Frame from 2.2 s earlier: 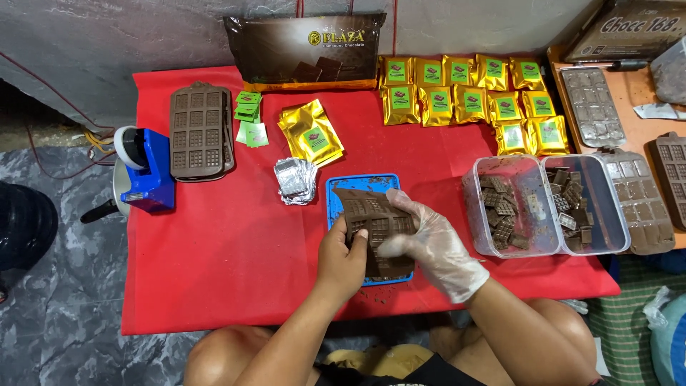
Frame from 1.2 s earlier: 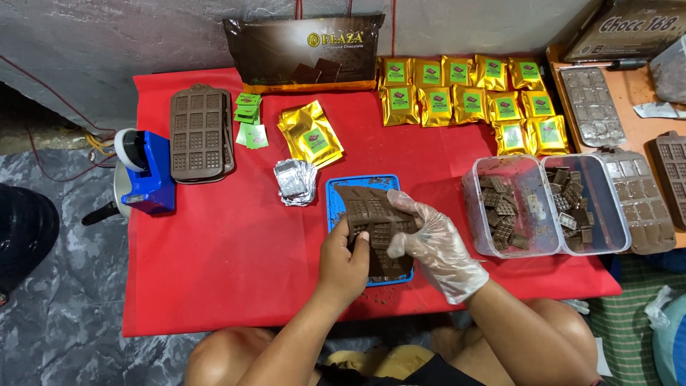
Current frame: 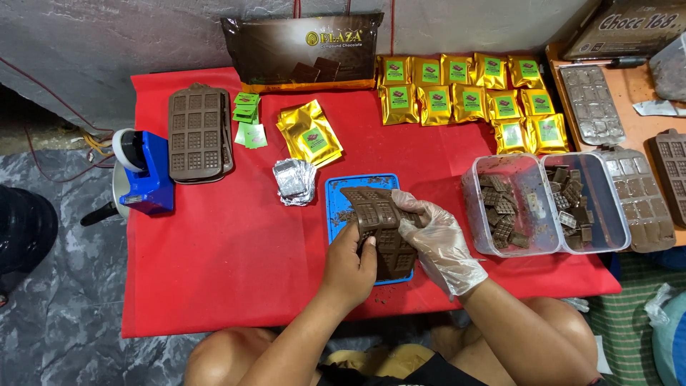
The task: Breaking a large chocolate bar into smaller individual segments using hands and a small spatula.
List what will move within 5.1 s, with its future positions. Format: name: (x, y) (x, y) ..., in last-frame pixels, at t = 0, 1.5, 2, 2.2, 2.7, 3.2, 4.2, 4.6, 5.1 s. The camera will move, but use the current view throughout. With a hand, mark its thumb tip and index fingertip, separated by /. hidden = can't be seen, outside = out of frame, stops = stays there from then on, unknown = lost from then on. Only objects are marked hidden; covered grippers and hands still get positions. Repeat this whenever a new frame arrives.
brown silicone chocolate mold: (382, 226) (378, 218) (370, 215) (370, 214) (364, 212) (364, 210) (363, 211) (358, 211) (378, 226)
left hand: (371, 238)/(380, 227) (363, 231)/(374, 212) (354, 230)/(363, 213) (358, 226)/(367, 208) (354, 221)/(365, 206) (356, 223)/(368, 206) (344, 217)/(355, 197) (340, 215)/(352, 198) (355, 225)/(372, 214)
right hand: (391, 215)/(393, 196) (391, 222)/(414, 177) (362, 268)/(351, 238) (355, 272)/(359, 229) (364, 263)/(363, 232) (358, 259)/(365, 229) (373, 257)/(374, 248) (366, 276)/(380, 272) (380, 233)/(409, 185)

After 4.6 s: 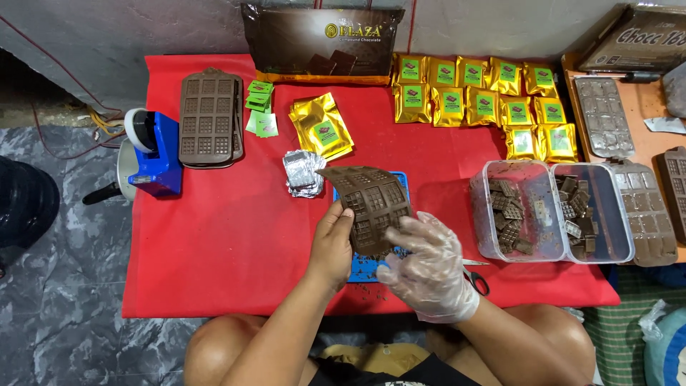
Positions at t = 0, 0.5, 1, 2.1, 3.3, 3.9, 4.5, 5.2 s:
brown silicone chocolate mold: (371, 206) (389, 222) (390, 223) (385, 220) (385, 232) (349, 214) (372, 227) (375, 226)
black-handled scissors: (469, 272) (469, 272) (469, 272) (469, 272) (469, 272) (469, 272) (454, 273) (456, 244)
left hand: (351, 209)/(364, 193) (366, 220)/(383, 210) (364, 220)/(383, 211) (358, 217)/(376, 204) (360, 220)/(369, 209) (332, 208)/(345, 196) (354, 219)/(368, 202) (356, 219)/(371, 203)
right hand: (376, 271)/(389, 268) (390, 229)/(423, 184) (398, 225)/(425, 186) (395, 236)/(409, 186) (411, 238)/(431, 171) (445, 274)/(471, 241) (425, 264)/(424, 241) (475, 231)/(476, 234)

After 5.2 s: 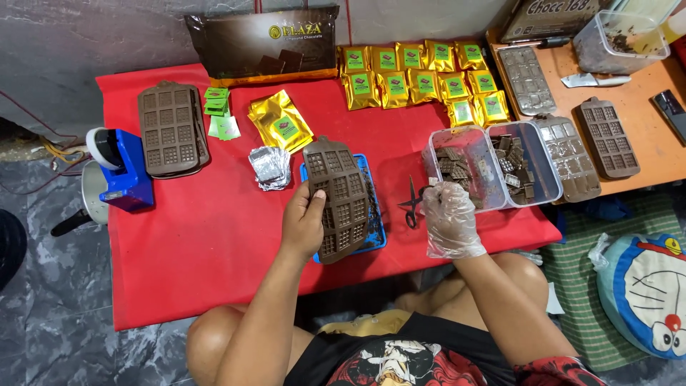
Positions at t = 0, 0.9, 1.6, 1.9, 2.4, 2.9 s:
brown silicone chocolate mold: (339, 198) (342, 200) (340, 200) (348, 205) (325, 193) (305, 188)
black-handled scissors: (413, 205) (399, 204) (382, 210) (382, 210) (382, 210) (387, 204)
left hand: (322, 195)/(333, 179) (323, 196)/(335, 182) (324, 194)/(330, 174) (326, 195)/(332, 182) (300, 183)/(308, 170) (292, 182)/(297, 164)
right hand: (432, 195)/(433, 197) (403, 208)/(406, 206) (405, 214)/(394, 207) (372, 209)/(375, 213) (380, 215)/(390, 189) (385, 227)/(395, 202)

